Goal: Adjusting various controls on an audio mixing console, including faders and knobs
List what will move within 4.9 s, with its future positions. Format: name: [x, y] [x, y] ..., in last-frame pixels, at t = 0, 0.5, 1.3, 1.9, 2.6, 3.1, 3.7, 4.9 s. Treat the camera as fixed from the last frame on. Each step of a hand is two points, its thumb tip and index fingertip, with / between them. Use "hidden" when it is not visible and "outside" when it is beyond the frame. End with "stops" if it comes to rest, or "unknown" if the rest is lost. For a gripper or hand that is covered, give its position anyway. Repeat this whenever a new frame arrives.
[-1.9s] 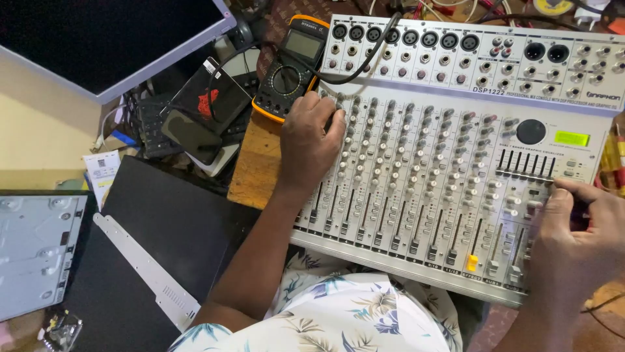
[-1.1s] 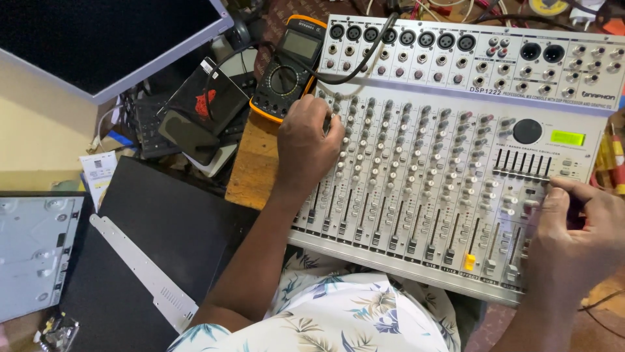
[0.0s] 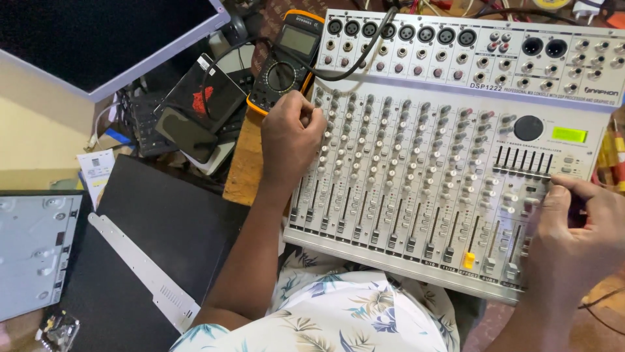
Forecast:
left hand: [313, 110]/[311, 120] [313, 108]/[309, 122] [305, 115]/[313, 110] [314, 109]/[313, 122] [315, 100]/[316, 107] [322, 104]/[315, 113] [319, 103]/[313, 111] [318, 124]/[311, 130]

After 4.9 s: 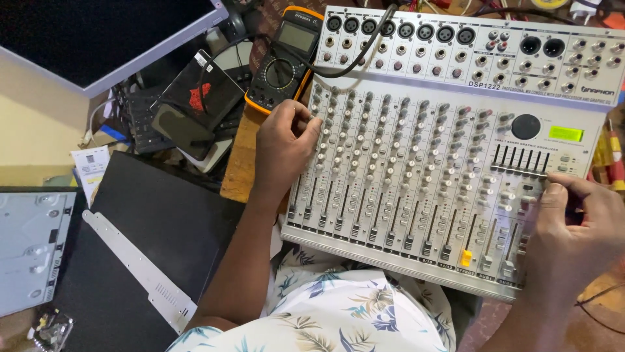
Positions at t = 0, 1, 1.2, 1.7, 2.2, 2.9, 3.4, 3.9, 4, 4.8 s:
left hand: [317, 121]/[310, 126] [308, 132]/[306, 134] [312, 130]/[306, 137] [311, 149]/[302, 152] [311, 143]/[300, 154] [309, 145]/[301, 153] [310, 160]/[300, 156] [312, 153]/[297, 163] [311, 153]/[296, 164] [305, 166]/[295, 173]

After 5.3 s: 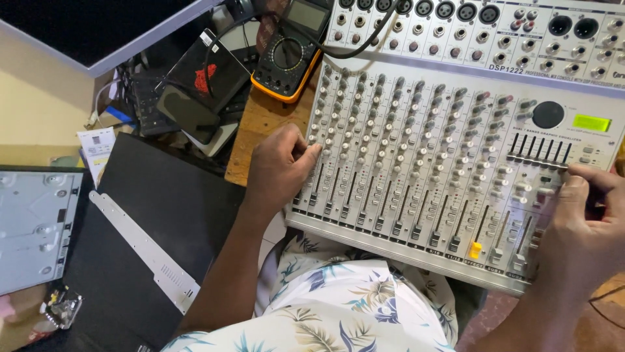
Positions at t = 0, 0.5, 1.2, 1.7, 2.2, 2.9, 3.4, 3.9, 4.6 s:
left hand: [317, 148]/[301, 157] [314, 152]/[302, 158] [318, 152]/[304, 156] [307, 122]/[308, 123] [321, 142]/[323, 136] [326, 127]/[327, 125] [311, 132]/[325, 127] [317, 130]/[330, 127] [310, 108]/[324, 105]

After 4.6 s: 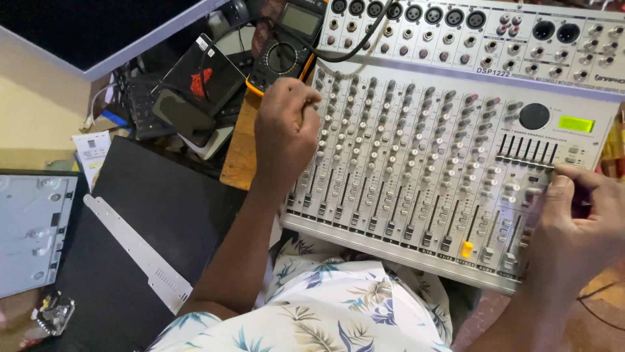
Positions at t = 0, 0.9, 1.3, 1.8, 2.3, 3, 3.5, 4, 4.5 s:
red fader cap: hidden hidden hidden [544, 243] [544, 243] [544, 243] [535, 272] [533, 271] hidden
red fader cap: hidden hidden hidden hidden [565, 246] [565, 246] [553, 279] [547, 279] hidden
left hand: [302, 110]/[316, 108] [336, 72]/[343, 72] [339, 70]/[335, 76] [341, 141]/[334, 108] [339, 145]/[332, 113] [338, 148]/[331, 116] [337, 148]/[330, 116] [318, 201]/[332, 203] [366, 235]/[380, 220]
right hand: [567, 181]/[563, 167] [573, 184]/[565, 170] [573, 182]/[567, 169] [584, 229]/[571, 203] [592, 256]/[581, 220] [595, 270]/[582, 241] [567, 305]/[544, 259] [471, 263]/[458, 242] [502, 265]/[491, 245]

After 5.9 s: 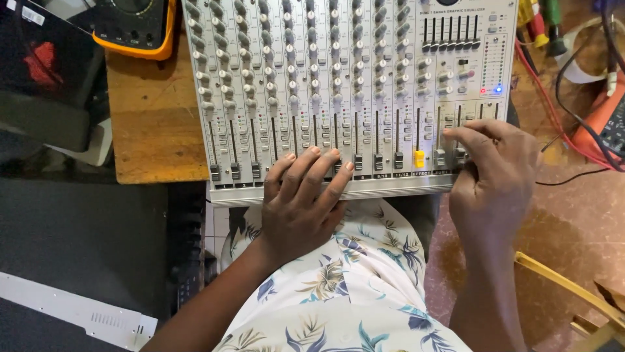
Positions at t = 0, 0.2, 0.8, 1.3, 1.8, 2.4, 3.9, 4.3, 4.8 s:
right hand: [478, 171]/[450, 131] [481, 169]/[450, 129] [469, 161]/[441, 127] [441, 169]/[414, 131] [462, 173]/[443, 130] [447, 166]/[417, 128] [371, 158]/[373, 146] [392, 152]/[385, 154] [378, 140]/[372, 133]

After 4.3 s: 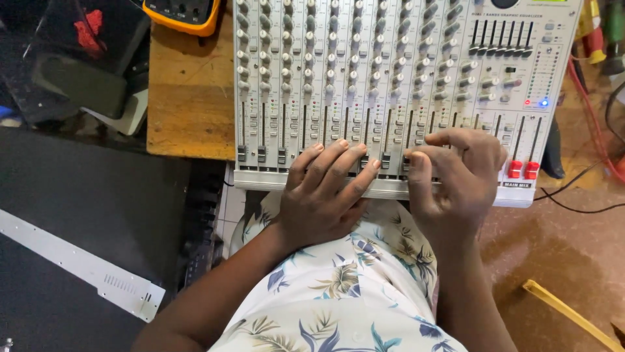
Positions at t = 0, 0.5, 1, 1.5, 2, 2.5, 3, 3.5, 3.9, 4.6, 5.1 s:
left hand: [369, 197]/[377, 163] [368, 196]/[376, 164] [368, 195]/[377, 163] [366, 196]/[372, 164] [368, 194]/[377, 162] [368, 196]/[372, 164] [363, 196]/[361, 178] [362, 193]/[355, 179] [357, 191]/[357, 176] [359, 196]/[359, 174] [354, 195]/[352, 185]
right hand: [421, 152]/[414, 153] [409, 138]/[403, 131] [407, 136]/[401, 131] [379, 140]/[377, 130] [416, 135]/[403, 136] [385, 142]/[380, 134] [361, 140]/[355, 132] [340, 142]/[336, 133] [318, 143]/[315, 122] [284, 149]/[276, 124] [261, 147]/[247, 128]

